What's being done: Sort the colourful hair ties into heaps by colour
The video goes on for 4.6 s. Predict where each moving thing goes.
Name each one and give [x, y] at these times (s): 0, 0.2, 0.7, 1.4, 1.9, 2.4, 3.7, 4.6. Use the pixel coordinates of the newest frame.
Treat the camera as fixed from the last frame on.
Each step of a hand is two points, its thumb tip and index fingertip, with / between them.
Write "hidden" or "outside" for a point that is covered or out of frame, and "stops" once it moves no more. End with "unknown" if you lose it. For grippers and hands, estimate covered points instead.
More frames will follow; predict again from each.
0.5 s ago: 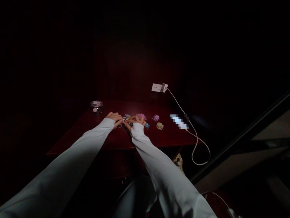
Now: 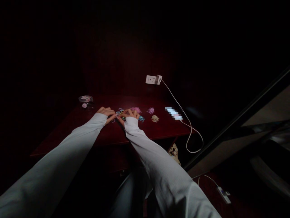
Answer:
small yellow hair tie: hidden [118, 116] [160, 114] [158, 115] hidden hidden hidden hidden
left hand: [117, 115]/[115, 118] [116, 114]/[114, 118] [111, 110]/[111, 110] [109, 109]/[109, 111] [105, 112]/[113, 109] [114, 118]/[114, 117] stops
right hand: [117, 116]/[118, 116] [118, 117]/[118, 117] [163, 115]/[163, 116] [159, 113]/[158, 113] [122, 117]/[122, 114] [122, 117]/[122, 115] [123, 115]/[120, 114] [117, 116]/[119, 113]

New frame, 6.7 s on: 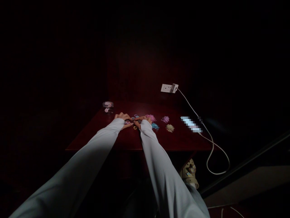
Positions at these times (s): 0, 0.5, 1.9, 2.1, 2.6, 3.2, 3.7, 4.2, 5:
small yellow hair tie: hidden hidden hidden hidden hidden [135, 117] [159, 114] [171, 126] hidden
left hand: [132, 123]/[132, 121] [130, 121]/[130, 120] [130, 117]/[130, 119] stops
right hand: [134, 122]/[134, 120] [134, 123]/[134, 123] [136, 117]/[135, 119] [134, 119]/[133, 121] [133, 118]/[134, 120] [135, 118]/[135, 120] [161, 115]/[160, 117] [172, 124]/[173, 125] [135, 122]/[137, 120]

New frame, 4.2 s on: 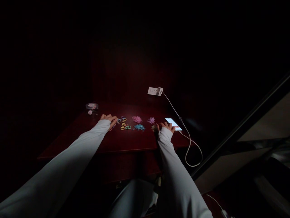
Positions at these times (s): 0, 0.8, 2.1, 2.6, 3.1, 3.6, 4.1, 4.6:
small yellow hair tie: hidden hidden [120, 122] [137, 121] [154, 128] hidden hidden hidden
small yellow hair tie: hidden hidden hidden hidden hidden [120, 123] [148, 122] [155, 125]
right hand: [157, 124]/[158, 125] [121, 124]/[123, 121] [121, 124]/[122, 124] [138, 120]/[138, 121] [153, 125]/[154, 123] [121, 123]/[122, 121] [148, 123]/[147, 122] [156, 124]/[155, 121]

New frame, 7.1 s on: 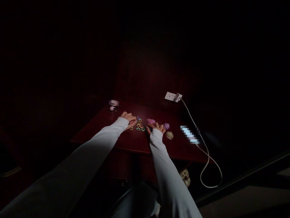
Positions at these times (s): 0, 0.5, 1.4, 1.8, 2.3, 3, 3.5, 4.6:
small yellow hair tie: hidden [143, 127] [157, 128] [168, 129] [171, 135] hidden hidden hidden
left hand: [136, 121]/[134, 123] [135, 125]/[137, 124] [134, 124]/[137, 124] [136, 126]/[139, 125] [137, 126]/[139, 125] [137, 125]/[139, 125] [135, 120]/[137, 120] [134, 122]/[136, 122]
right hand: [146, 126]/[146, 125] [143, 127]/[144, 126] [156, 127]/[156, 129] [168, 128]/[168, 130] [173, 134]/[172, 135] [158, 131]/[159, 132] [149, 125]/[149, 126] [141, 123]/[141, 125]

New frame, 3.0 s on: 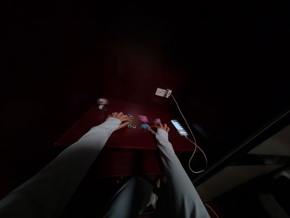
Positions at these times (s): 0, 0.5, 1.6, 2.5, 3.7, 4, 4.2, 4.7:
left hand: [128, 122]/[131, 122] [126, 117]/[128, 117] [125, 119]/[127, 119] [125, 120]/[127, 120] [124, 121]/[127, 120] [124, 118]/[125, 118] [125, 118]/[127, 118] [129, 120]/[128, 122]
right hand: [149, 126]/[150, 127] [140, 121]/[141, 122] [133, 120]/[133, 122] [132, 121]/[133, 123] [133, 123]/[133, 125] [132, 123]/[133, 124] [133, 121]/[133, 122] [132, 120]/[133, 121]

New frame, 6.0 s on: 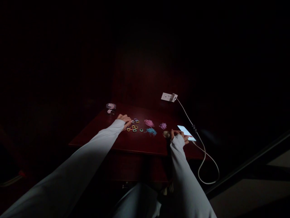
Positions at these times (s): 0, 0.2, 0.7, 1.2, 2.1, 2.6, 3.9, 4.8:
small yellow hair tie: hidden hidden [136, 122] [143, 122] [168, 131] hidden hidden hidden
left hand: [132, 120]/[129, 125] [132, 121]/[130, 125] [133, 122]/[131, 125] [133, 122]/[131, 125] [127, 117]/[127, 120] [126, 113]/[126, 117] [129, 124]/[133, 124] [128, 122]/[128, 120]
right hand: [173, 130]/[171, 132] [164, 126]/[163, 127] [136, 122]/[136, 123] [145, 122]/[144, 124] [169, 128]/[168, 129] [135, 122]/[136, 122] [134, 123]/[135, 122] [134, 121]/[135, 121]

